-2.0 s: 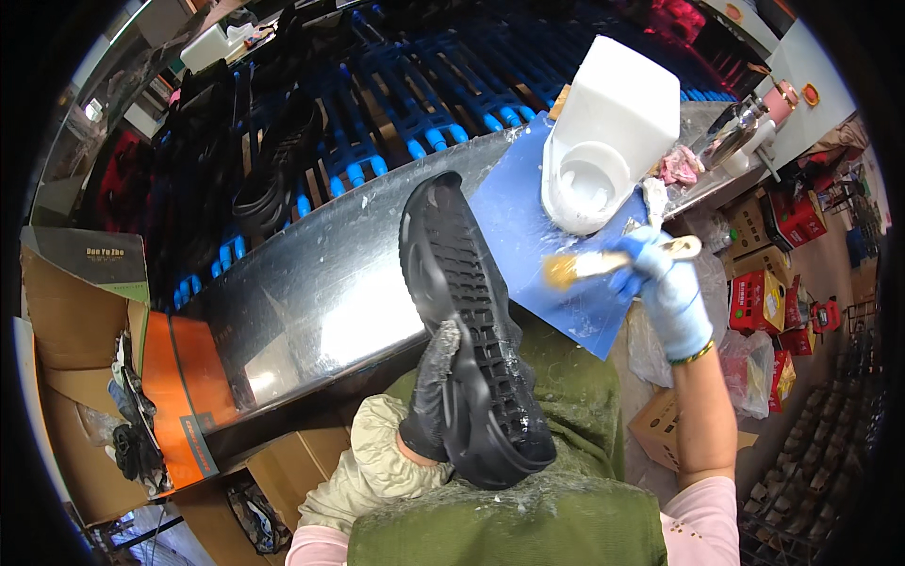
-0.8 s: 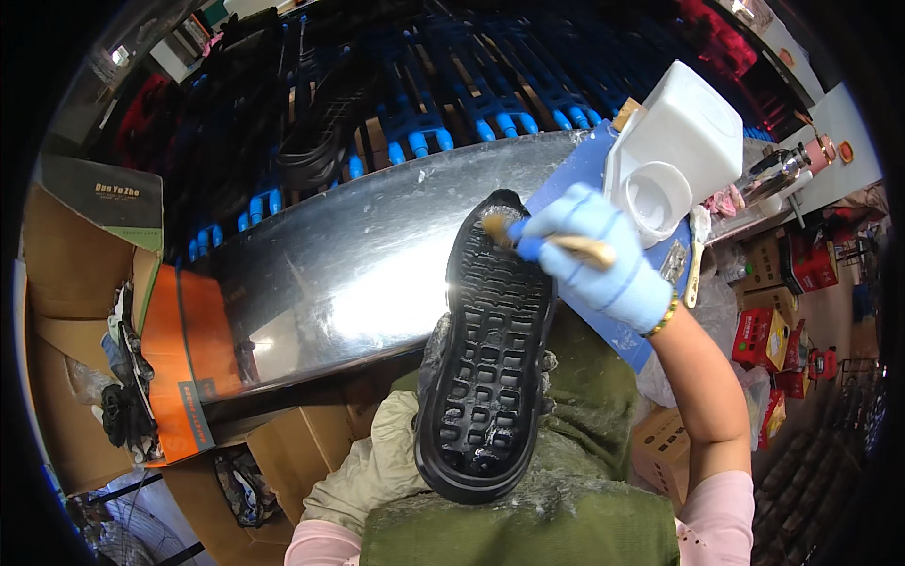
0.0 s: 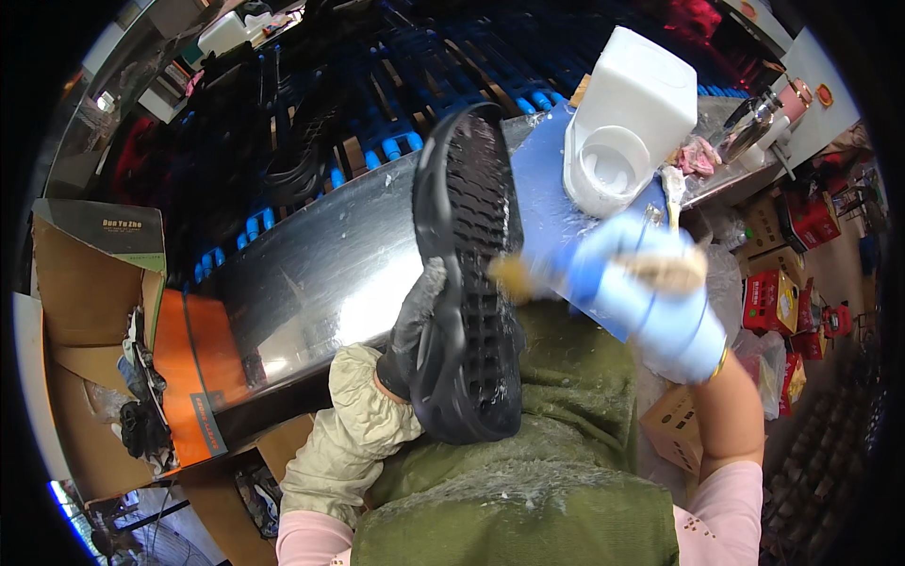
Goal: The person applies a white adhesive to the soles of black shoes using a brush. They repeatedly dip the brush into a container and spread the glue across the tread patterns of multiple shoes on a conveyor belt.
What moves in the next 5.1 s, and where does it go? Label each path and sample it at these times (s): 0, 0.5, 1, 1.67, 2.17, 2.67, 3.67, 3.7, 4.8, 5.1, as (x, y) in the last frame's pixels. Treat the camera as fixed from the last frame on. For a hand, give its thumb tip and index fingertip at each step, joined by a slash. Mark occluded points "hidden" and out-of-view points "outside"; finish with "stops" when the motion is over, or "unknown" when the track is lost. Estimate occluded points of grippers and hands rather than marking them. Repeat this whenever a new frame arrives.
wooden-handled glue brush: (587, 272) (577, 332) (603, 324) (571, 353) (470, 174) (682, 118) (463, 142) (439, 145) (642, 19) (652, 47)
black shoe sole: (470, 276) (418, 240) (421, 238) (435, 277) (478, 360) (454, 340) (490, 313) (495, 317) (445, 212) hidden
left hand: (447, 271)/(515, 268) (404, 276)/(462, 249) (418, 290)/(470, 258) (429, 286)/(488, 280) (424, 343)/(491, 336) (405, 333)/(492, 323) (455, 386)/(501, 341) (460, 390)/(506, 344) (360, 219)/(448, 188) outside
right hand: (579, 272)/(571, 267) (568, 332)/(562, 329) (599, 319)/(590, 314) (613, 320)/(571, 322) (459, 241)/(439, 214) (661, 126)/(657, 91) (522, 161)/(456, 125) (452, 146)/(403, 115) (645, 10)/outside (638, 26)/(623, 20)

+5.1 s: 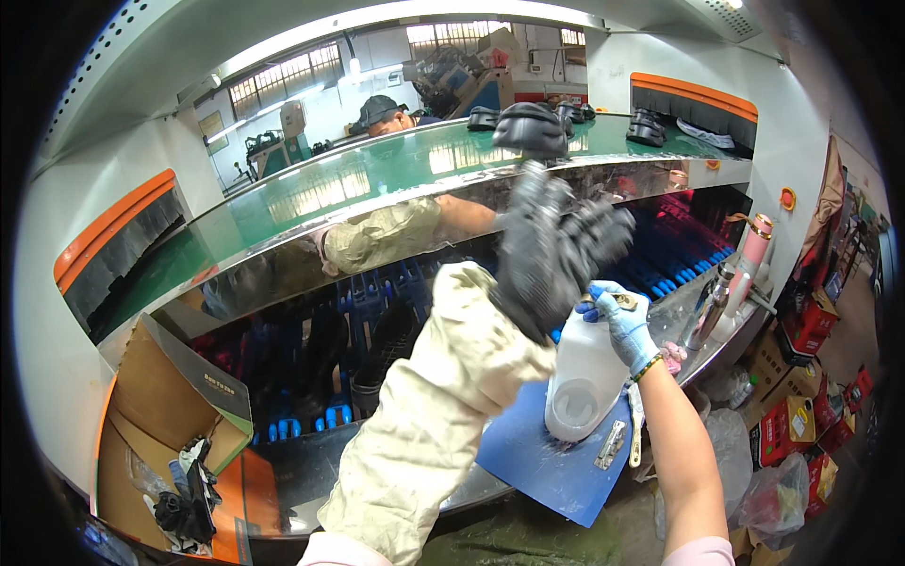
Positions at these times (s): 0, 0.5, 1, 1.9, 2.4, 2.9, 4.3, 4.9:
wooden-handled glue brush: (605, 303) (600, 302) (602, 305) (597, 302) (588, 358) (625, 398) (483, 485) (488, 518)
black shoe sole: (532, 129) (552, 135) (552, 135) (552, 135) hidden hidden hidden hidden
black shoe sole: hidden hidden hidden (405, 407) (389, 480) (439, 503) (455, 508) (458, 498)
black shoe sole: hidden hidden hidden (397, 353) (322, 466) stops
left hand: (520, 235)/(549, 234) (344, 362)/(339, 361) (302, 396)/(301, 401) (332, 429)/(343, 427) (353, 507)/(364, 490) (440, 539)/(448, 539) (431, 524)/(468, 522) (439, 534)/(439, 528)
right hand: (594, 289)/(585, 285) (609, 294)/(598, 287) (610, 300)/(603, 295) (604, 295)/(592, 286) (588, 351)/(579, 346) (625, 386)/(615, 387) (464, 495)/(462, 496) (459, 531)/(456, 532)

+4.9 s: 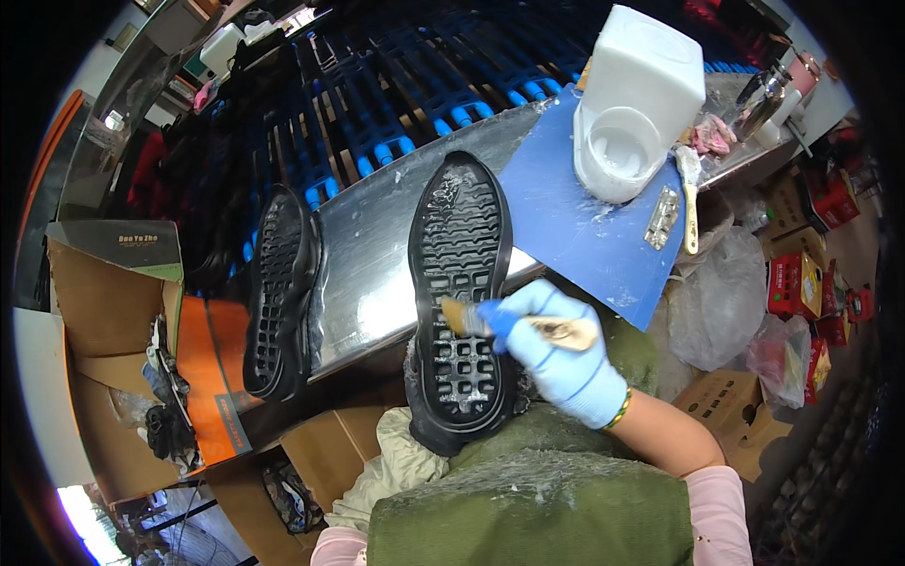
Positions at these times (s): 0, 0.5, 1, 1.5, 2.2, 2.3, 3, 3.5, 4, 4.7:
wooden-handled glue brush: (516, 324) (599, 254) (656, 192) (533, 331) (536, 350) (597, 222) (571, 213) (526, 169) (487, 184) (540, 280)
black shoe sole: (461, 294) (461, 286) (457, 282) (467, 288) (484, 282) (474, 285) (497, 314) (503, 311) (470, 333) (468, 283)
left hand: (444, 354)/(441, 346) (452, 322)/(489, 309) (424, 326)/(488, 312) (463, 323)/(497, 316) (434, 328)/(475, 314) (424, 331)/(473, 321) (483, 339)/(513, 324) (472, 338)/(519, 315) (436, 348)/(482, 327) (467, 309)/(490, 299)
right hand: (474, 354)/(468, 354) (600, 242)/(590, 244) (684, 178)/(659, 173) (499, 342)/(498, 345) (536, 349)/(534, 349) (579, 243)/(572, 234) (562, 214)/(550, 205) (512, 191)/(509, 193) (474, 198)/(468, 191) (543, 295)/(532, 293)

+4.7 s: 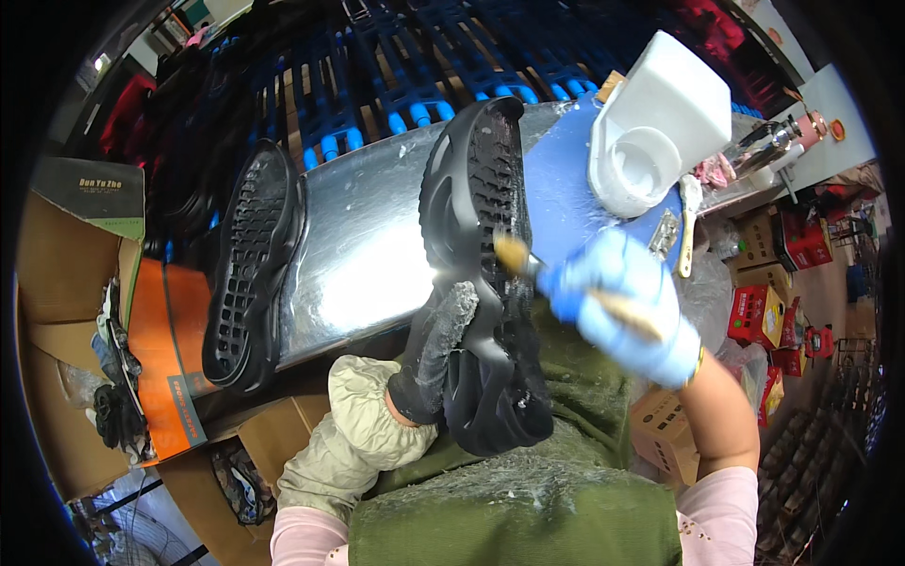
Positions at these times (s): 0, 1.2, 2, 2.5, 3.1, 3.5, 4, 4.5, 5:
wooden-handled glue brush: (573, 286) (627, 290) (616, 271) (578, 166) (573, 148) (408, 246) (674, 250) (644, 289) (713, 188)
black shoe sole: (484, 276) (419, 203) (484, 285) (483, 307) (447, 327) (437, 338) (418, 321) (450, 309) (469, 312)
left hand: (480, 303)/(504, 296) (383, 247)/(454, 231) (429, 290)/(504, 279) (428, 322)/(490, 305) (392, 358)/(464, 330) (363, 375)/(437, 342) (333, 369)/(416, 330) (384, 323)/(468, 305) (415, 308)/(496, 302)
right hand: (572, 301)/(563, 298) (608, 293)/(600, 286) (600, 262)/(592, 269) (547, 159)/(547, 166) (542, 149)/(537, 131) (428, 308)/(397, 291) (598, 298)/(646, 262) (703, 294)/(667, 267) (719, 180)/(702, 173)

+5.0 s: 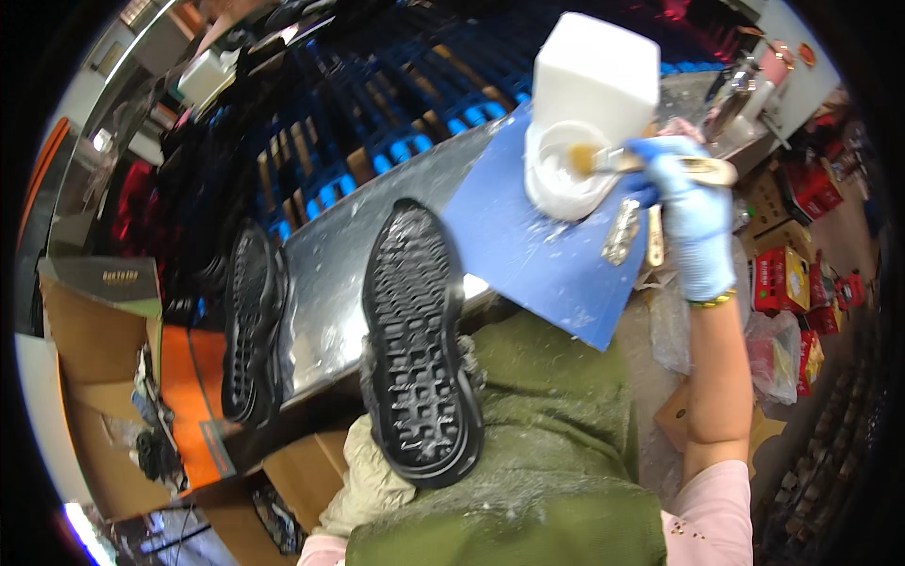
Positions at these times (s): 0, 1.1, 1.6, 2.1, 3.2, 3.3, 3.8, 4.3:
wooden-handled glue brush: (648, 164) (483, 421) (355, 296) (440, 471) (674, 169) (658, 85) (623, 37) (609, 16)
black shoe sole: (420, 342) (431, 338) (471, 359) (464, 340) (417, 320) (391, 325) outside hidden
black shoe sole: (253, 323) (253, 323) (253, 323) (253, 323) (253, 323) (253, 323) (253, 323) (252, 290)
left hand: (373, 344)/(444, 330) (410, 377)/(443, 353) (404, 384)/(447, 359) (385, 391)/(438, 363) (345, 386)/(416, 356) (330, 401)/(398, 371) (167, 56)/outside (252, 249)/(226, 215)
right hand: (650, 153)/(633, 152) (491, 385)/(481, 394) (350, 337)/(324, 308) (456, 508)/(419, 483) (608, 199)/(649, 169) (615, 115)/(634, 87) (595, 29)/(598, 28) (596, 13)/(591, 11)

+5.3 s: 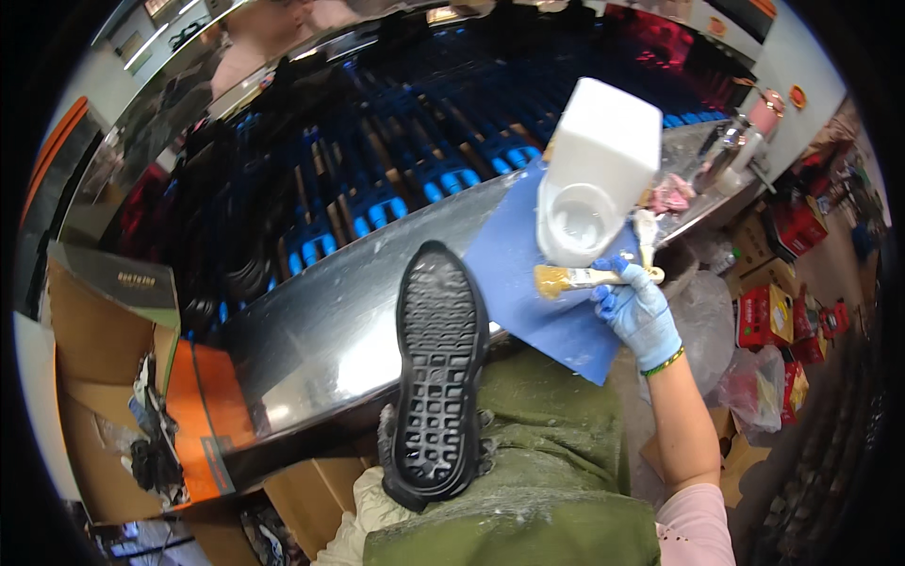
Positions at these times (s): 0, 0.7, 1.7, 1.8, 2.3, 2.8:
wooden-handled glue brush: (597, 277) (457, 287) (481, 390) (458, 445) (629, 263) (588, 295)
black shoe sole: (438, 368) (446, 381) (441, 349) (438, 341) stops
left hand: (380, 397)/(457, 379) (394, 411)/(462, 404) (422, 376)/(450, 382) (406, 409)/(429, 427) (394, 375)/(469, 355) (410, 370)/(474, 361)
right hand: (624, 258)/(601, 256) (447, 286)/(439, 289) (465, 384)/(457, 386) (449, 452)/(432, 444) (625, 245)/(620, 247) (611, 269)/(588, 269)

